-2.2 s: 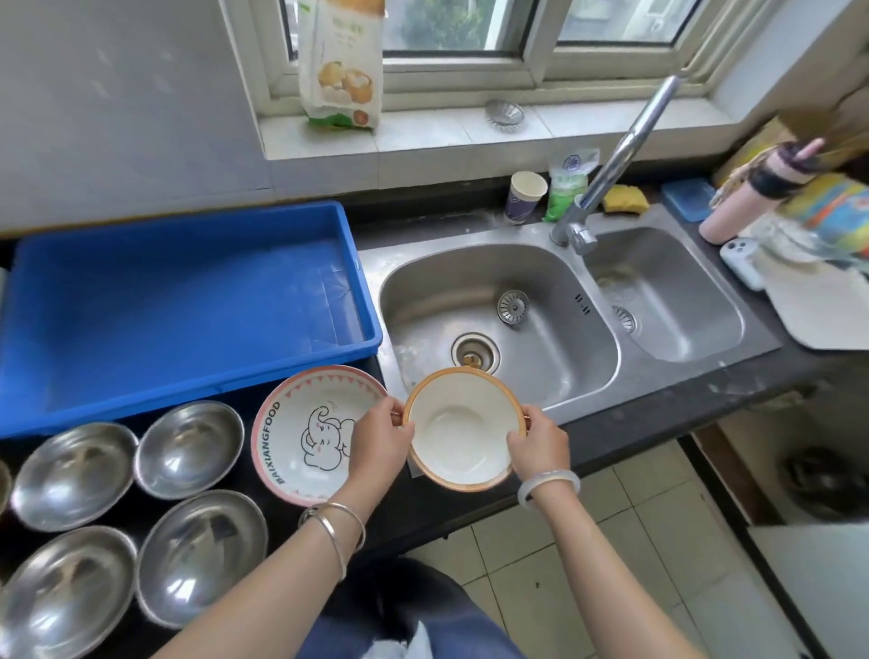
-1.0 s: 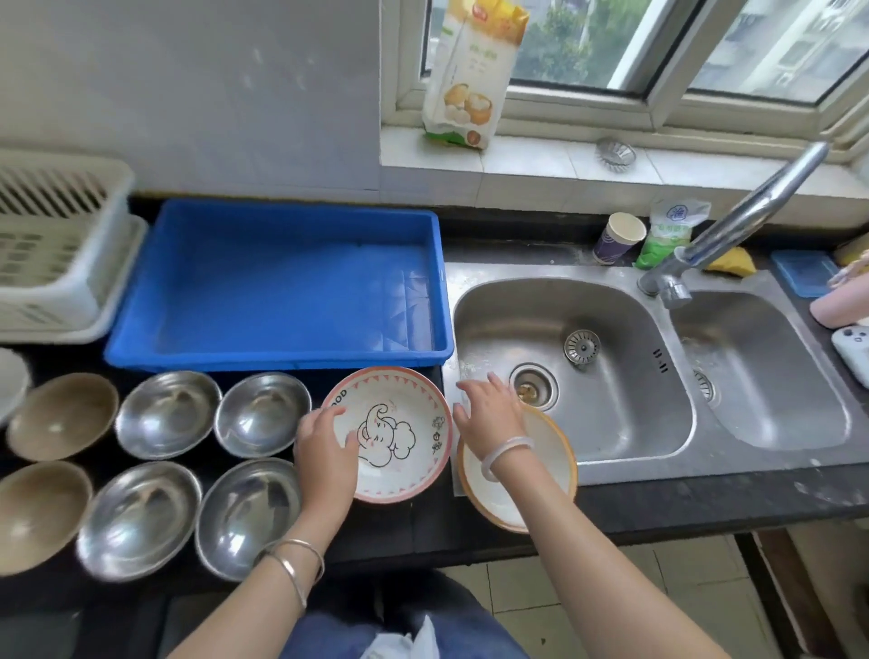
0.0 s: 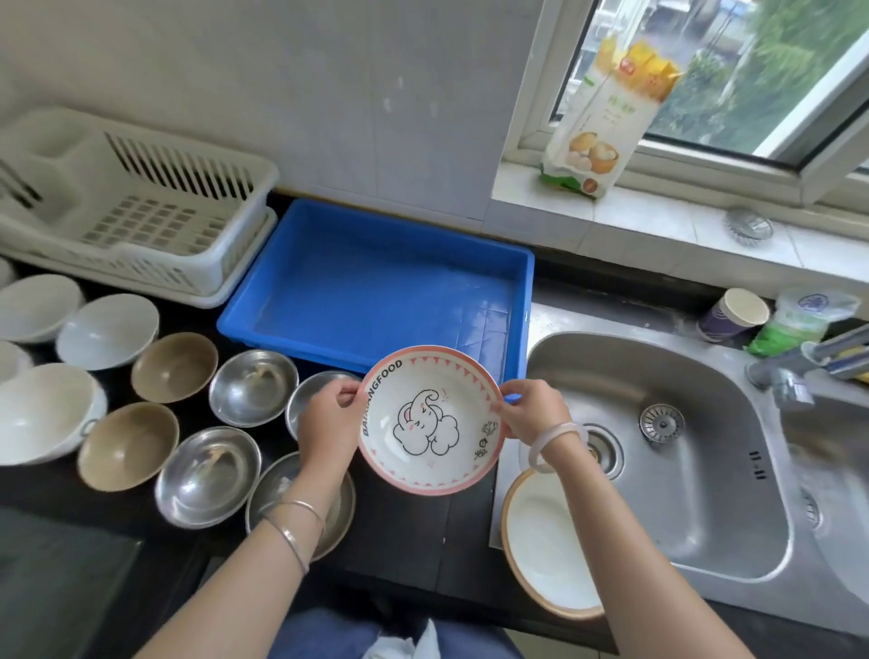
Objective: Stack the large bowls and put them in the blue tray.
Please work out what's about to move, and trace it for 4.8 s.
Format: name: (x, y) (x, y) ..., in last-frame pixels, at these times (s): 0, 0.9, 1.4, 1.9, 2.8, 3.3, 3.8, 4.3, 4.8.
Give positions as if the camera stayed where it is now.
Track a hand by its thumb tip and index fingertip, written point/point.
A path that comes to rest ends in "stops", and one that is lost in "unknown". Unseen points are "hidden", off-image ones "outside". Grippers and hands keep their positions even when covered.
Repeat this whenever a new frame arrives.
large orange-rimmed bowl: (554, 543) (554, 543) (554, 543) (554, 543) (554, 543) (554, 543) (560, 537) (541, 477) (401, 312)
large elephant-print bowl: (430, 420) (354, 302) (349, 306) (342, 283) (342, 267) (324, 256) stops
left hand: (366, 384)/(367, 389) (287, 284)/(302, 283) (291, 300)/(302, 296) (287, 283)/(298, 290) (298, 284)/(295, 273) (423, 368)/(430, 356) (524, 492)/(530, 480) (502, 417)/(510, 426) (346, 290)/(358, 295)
right hand: (492, 401)/(486, 402) (400, 311)/(397, 307) (373, 318)/(384, 309) (357, 296)/(374, 286) (353, 274)/(365, 276) (486, 374)/(484, 360) (623, 542)/(619, 524) (599, 484)/(595, 480) (457, 317)/(458, 315)

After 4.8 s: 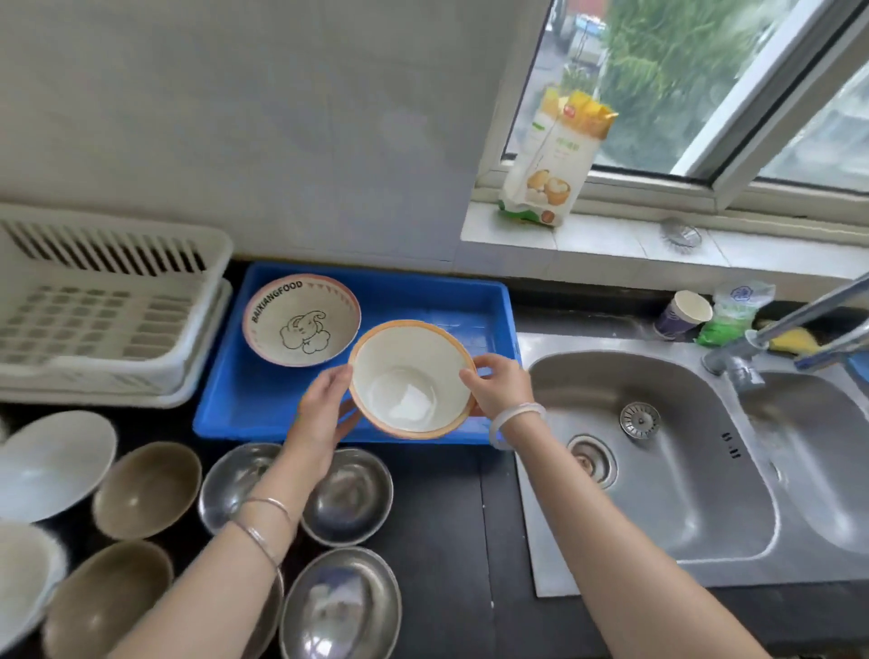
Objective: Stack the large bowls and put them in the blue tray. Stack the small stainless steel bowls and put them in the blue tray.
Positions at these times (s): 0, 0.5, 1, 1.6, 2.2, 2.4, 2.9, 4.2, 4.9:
large orange-rimmed bowl: (411, 379) (313, 311) (303, 312) stops
small stainless steel bowl: (348, 496) (348, 496) (348, 496) (348, 496) (348, 496) (349, 495) (391, 480) (385, 521) (404, 427)
small stainless steel bowl: (341, 606) (341, 606) (341, 606) (341, 606) (341, 606) (344, 617) (370, 570) (383, 537) (406, 442)
left hand: (349, 367)/(362, 368) (257, 319)/(256, 307) (253, 318)/(247, 303) (258, 329)/(253, 315) (309, 538)/(309, 528) (319, 566)/(322, 552) (335, 533)/(335, 528) (336, 518)/(340, 509) (356, 415)/(363, 409)
right hand: (465, 372)/(463, 368) (359, 301)/(358, 298) (350, 305)/(345, 305) (349, 304)/(352, 301) (399, 468)/(398, 475) (390, 495)/(389, 494) (438, 488)/(430, 497) (418, 508)/(428, 506) (443, 414)/(447, 415)

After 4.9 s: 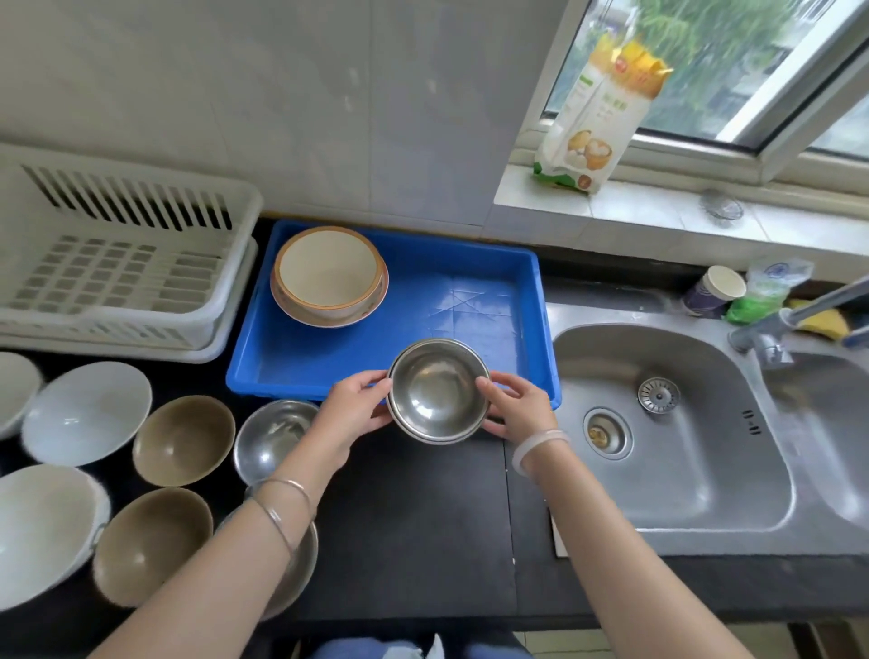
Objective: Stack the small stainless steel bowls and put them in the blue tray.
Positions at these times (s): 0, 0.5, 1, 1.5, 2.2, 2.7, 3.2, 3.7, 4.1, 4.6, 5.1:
small stainless steel bowl: (437, 390) (441, 325) (436, 314) (426, 278) (431, 288) stops
small stainless steel bowl: (437, 405) (438, 339) (433, 328) (426, 291) (436, 307) stops
small stainless steel bowl: (274, 440) (274, 440) (274, 440) (274, 440) (274, 440) (274, 440) (289, 447) (281, 531) (286, 541) (299, 480) (421, 301)
small stainless steel bowl: (292, 564) (292, 564) (292, 564) (292, 564) (292, 564) (292, 564) (268, 556) (301, 569) (295, 547) (306, 486) (423, 312)
left hand: (389, 376)/(395, 371) (405, 321)/(404, 322) (404, 316)/(407, 320) (403, 292)/(408, 296) (399, 313)/(389, 310) (253, 518)/(242, 494) (218, 599)/(210, 588) (226, 587)/(231, 565) (241, 581)/(239, 561) (244, 503)/(249, 498) (380, 311)/(383, 304)
right hand: (475, 379)/(479, 380) (476, 313)/(465, 312) (468, 316)/(459, 312) (457, 290)/(455, 286) (467, 298)/(460, 293) (360, 435)/(356, 428) (335, 434)/(328, 445) (328, 487)/(329, 498) (324, 500)/(324, 493) (336, 455)/(330, 447) (456, 300)/(450, 299)

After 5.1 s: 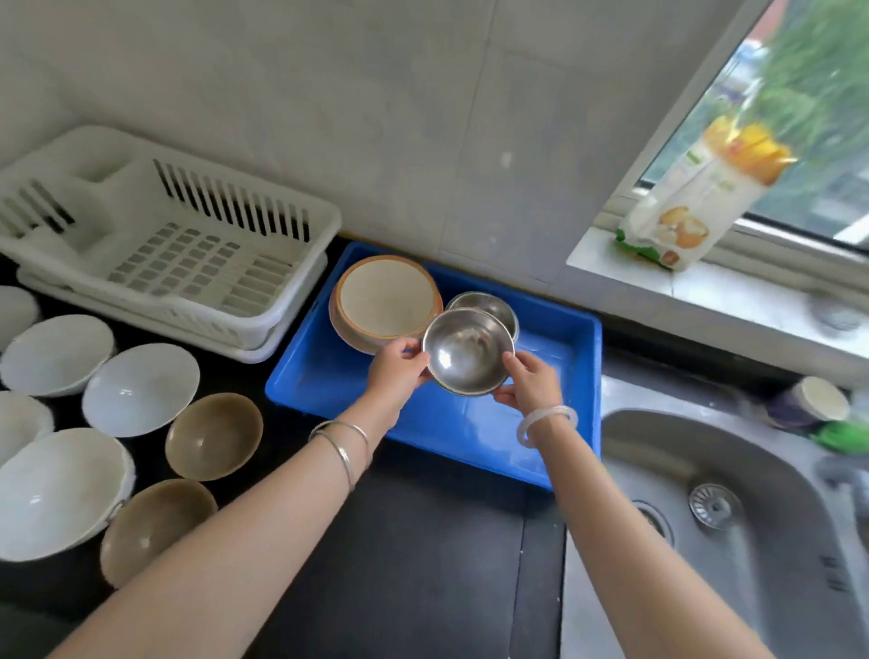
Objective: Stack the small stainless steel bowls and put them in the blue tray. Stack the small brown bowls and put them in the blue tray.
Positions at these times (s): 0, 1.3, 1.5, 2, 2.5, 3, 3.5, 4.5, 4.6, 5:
small stainless steel bowl: (468, 351) (486, 318) stops
small stainless steel bowl: (468, 360) (492, 327) hidden hidden hidden hidden hidden hidden hidden hidden
small brown bowl: (213, 436) (213, 436) (213, 436) (213, 436) (217, 435) (174, 518) (168, 532) (497, 385) (523, 390) (545, 384)
small brown bowl: (153, 527) (153, 527) (153, 527) (153, 527) (169, 533) (160, 561) (181, 539) (496, 394) (520, 399) (541, 392)
left hand: (425, 353)/(431, 346) (463, 331)/(462, 326) (449, 340)/(444, 342) (201, 491)/(198, 474) (121, 586)/(105, 568) (114, 578)/(122, 557) (129, 572)/(123, 548) (467, 386)/(466, 374) (494, 391)/(491, 380) (520, 391)/(516, 383)
right hand: (505, 357)/(499, 354) (521, 335)/(515, 333) (522, 345)/(508, 349) (313, 456)/(303, 465) (253, 450)/(259, 430) (222, 501)/(222, 488) (216, 511)/(226, 478) (516, 419)/(523, 387) (530, 425)/(547, 392) (544, 415)/(547, 401)

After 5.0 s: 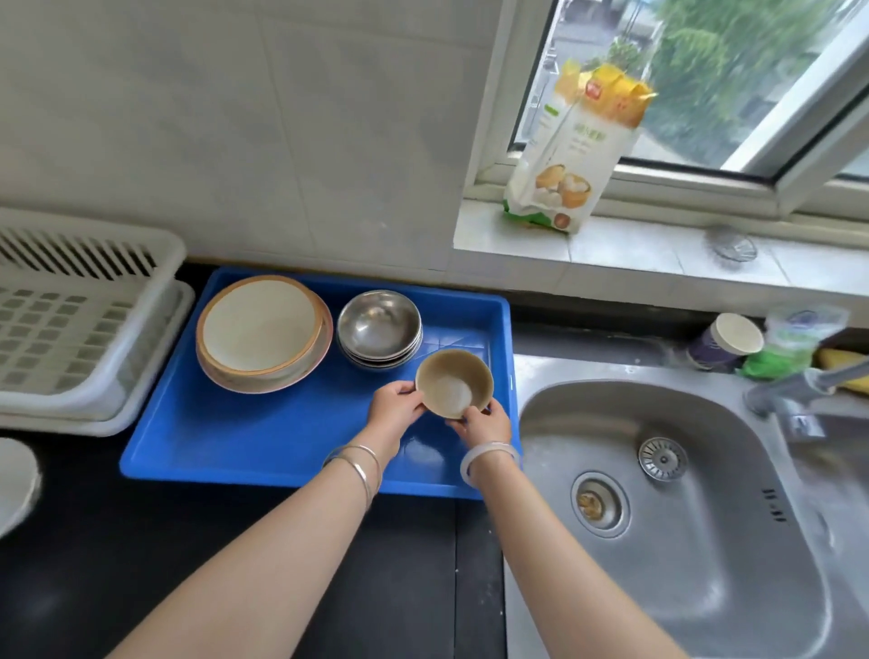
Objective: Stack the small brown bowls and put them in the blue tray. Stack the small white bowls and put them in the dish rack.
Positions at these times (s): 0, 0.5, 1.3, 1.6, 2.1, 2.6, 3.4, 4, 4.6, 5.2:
small brown bowl: (454, 383) (458, 346) (462, 330) stops
small brown bowl: (454, 391) (457, 355) (459, 346) (459, 346) (459, 346) (459, 346) (459, 346) (459, 346) (459, 346) hidden
small white bowl: (16, 485) (16, 485) (16, 485) (16, 485) (16, 485) outside outside outside outside outside
left hand: (425, 397)/(424, 388) (437, 364)/(435, 353) (429, 368)/(426, 360) (352, 408)/(364, 404) outside outside outside outside outside outside
right hand: (460, 415)/(464, 398) (465, 374)/(470, 361) (475, 365)/(482, 358) (420, 404)/(408, 400) (80, 508)/(90, 499) (36, 506)/(29, 483) outside outside outside outside

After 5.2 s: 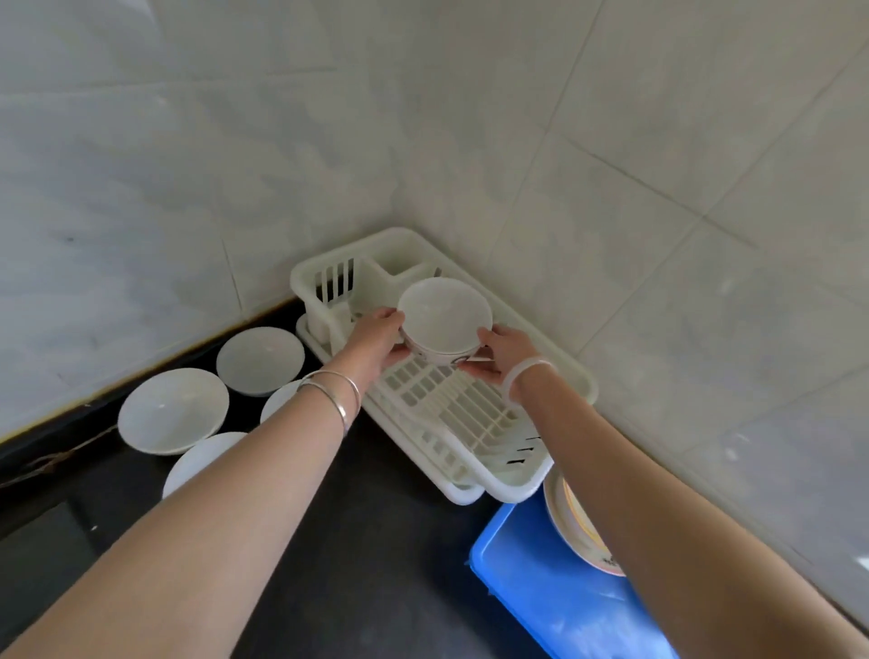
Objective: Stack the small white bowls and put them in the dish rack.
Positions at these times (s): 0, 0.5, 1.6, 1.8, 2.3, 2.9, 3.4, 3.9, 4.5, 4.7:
small white bowl: (444, 314) (431, 320) (425, 317) stops
small white patterned bowl: (444, 351) (430, 353) (424, 347) stops
small white bowl: (280, 401) (280, 401) (280, 401) (280, 401) (280, 401) (310, 406) (223, 469) (223, 479) (251, 464) (317, 409)
small white bowl: (201, 462) (201, 462) (201, 462) (201, 462) (227, 481) (228, 482) (219, 515) (229, 500) (254, 486) (320, 434)
left hand: (404, 316)/(407, 312) (399, 323)/(404, 317) (390, 312)/(394, 305) (346, 351)/(350, 341) (201, 502)/(170, 466) (188, 515)/(173, 481) (145, 507)/(170, 485) (180, 506)/(177, 487) (196, 476)/(196, 452) (260, 414)/(267, 391)
right hand: (474, 331)/(472, 328) (459, 336)/(458, 335) (458, 322)/(450, 322) (421, 347)/(405, 351) (339, 443)/(356, 425) (338, 431)/(337, 418) (270, 457)/(266, 453) (270, 466)/(270, 472) (298, 469)/(297, 440) (365, 416)/(365, 388)

